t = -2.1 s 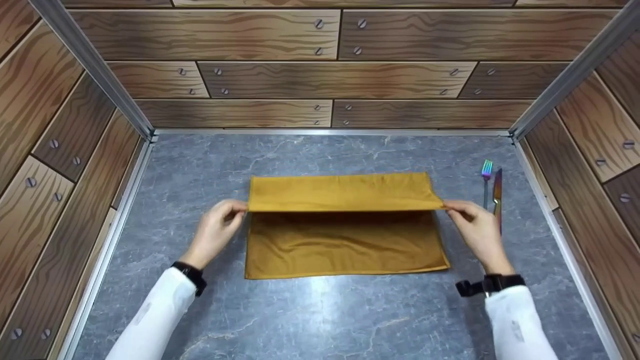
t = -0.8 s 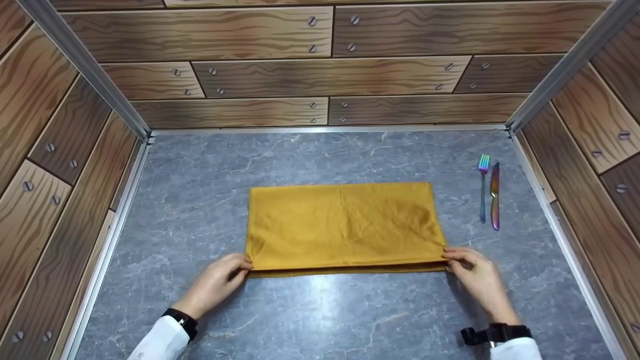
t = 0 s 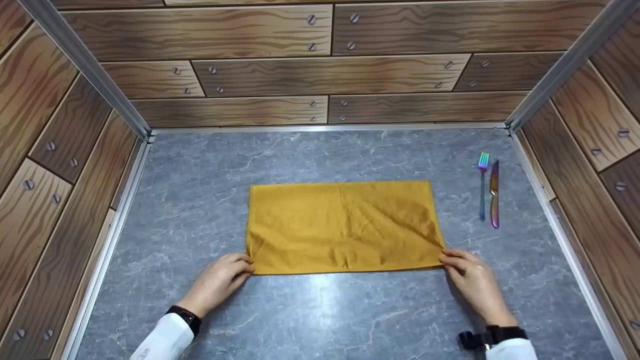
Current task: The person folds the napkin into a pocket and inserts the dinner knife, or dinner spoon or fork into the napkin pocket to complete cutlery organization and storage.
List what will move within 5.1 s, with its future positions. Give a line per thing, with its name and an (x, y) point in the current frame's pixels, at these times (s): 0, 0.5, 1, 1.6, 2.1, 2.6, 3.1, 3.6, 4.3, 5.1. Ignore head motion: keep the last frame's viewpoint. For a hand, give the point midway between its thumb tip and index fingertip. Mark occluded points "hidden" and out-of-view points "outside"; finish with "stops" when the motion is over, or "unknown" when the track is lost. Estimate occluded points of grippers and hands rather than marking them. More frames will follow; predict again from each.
left hand: (265, 274) (266, 273) (263, 274) (262, 274) (285, 249) (344, 211) (344, 205) (325, 198) (297, 195) (298, 195)
right hand: (448, 264) (447, 266) (447, 265) (446, 268) (425, 249) (353, 204) (350, 199) (349, 199) (348, 198) (387, 193)

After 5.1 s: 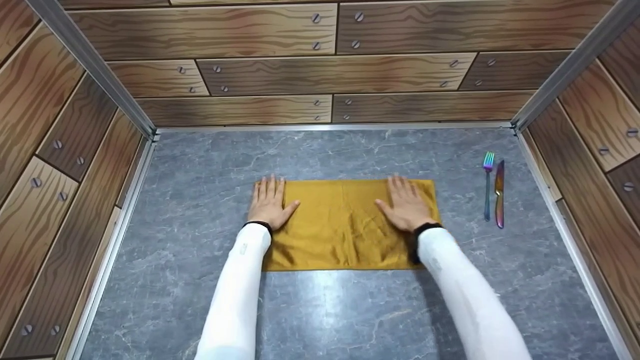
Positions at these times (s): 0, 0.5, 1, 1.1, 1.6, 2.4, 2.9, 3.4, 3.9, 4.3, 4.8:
right hand: (391, 193) (413, 191) (414, 191) (414, 191) (415, 189) (416, 226) unknown

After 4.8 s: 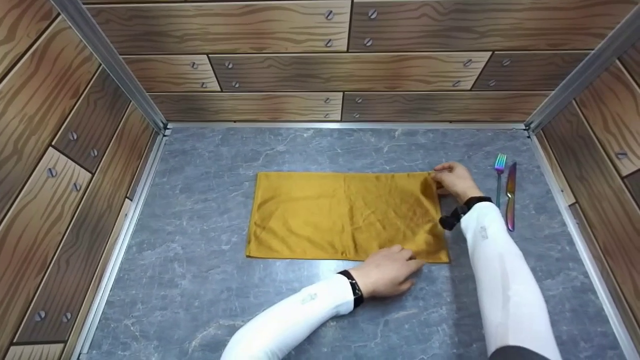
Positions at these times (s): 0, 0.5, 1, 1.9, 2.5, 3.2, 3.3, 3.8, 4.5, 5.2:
mustard-yellow cloth napkin: (347, 216) (344, 215) (338, 215) (336, 215) (334, 214) (334, 215) (334, 215) (337, 216) (387, 223) (370, 225)
left hand: (427, 273) (445, 258) (434, 257) (421, 251) (421, 250) (419, 250) (418, 250) (428, 250) (466, 261) (385, 248)
right hand: (438, 178) (423, 174) (417, 174) (416, 173) (415, 173) (416, 172) (416, 173) (420, 171) (450, 159) (393, 161)

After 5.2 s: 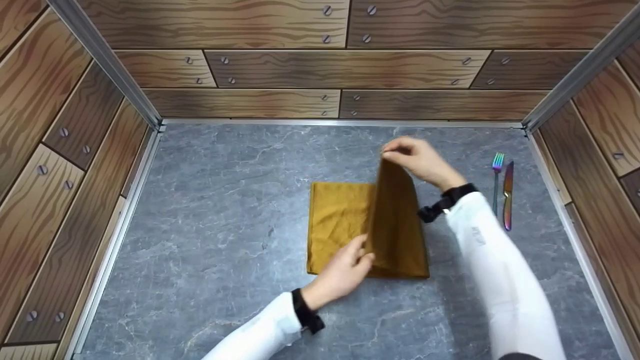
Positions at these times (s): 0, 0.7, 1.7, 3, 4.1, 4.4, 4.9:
mustard-yellow cloth napkin: (368, 225) (355, 229) stops
left hand: (382, 247) (332, 268) (318, 270) (326, 227) (325, 228) (332, 221) (339, 210)
right hand: (391, 160) (330, 179) (327, 187) (326, 187) (392, 174) (382, 199) (373, 209)

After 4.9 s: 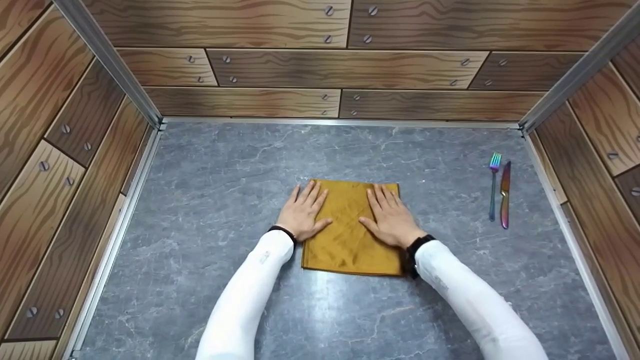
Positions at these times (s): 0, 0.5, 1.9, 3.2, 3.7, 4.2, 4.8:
left hand: (339, 208) (335, 205) (342, 229) (343, 229) unknown
right hand: (373, 208) (375, 202) (379, 202) (379, 232) (378, 232) (379, 232) (389, 257)

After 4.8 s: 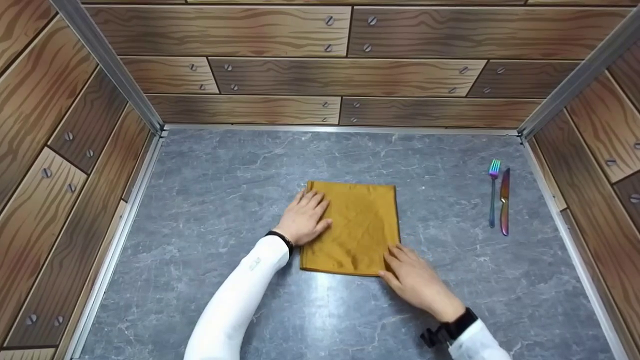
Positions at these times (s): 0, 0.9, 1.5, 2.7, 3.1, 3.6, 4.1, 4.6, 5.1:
mustard-yellow cloth napkin: (351, 228) (351, 229) (347, 226) (337, 219) (339, 214) stops
left hand: (339, 213) (333, 205) (326, 204) (300, 232) (306, 250) (314, 256) (310, 256) (313, 254) (360, 246)
right hand: (389, 264) (391, 282) (392, 276) (399, 221) (391, 199) (388, 190) unknown

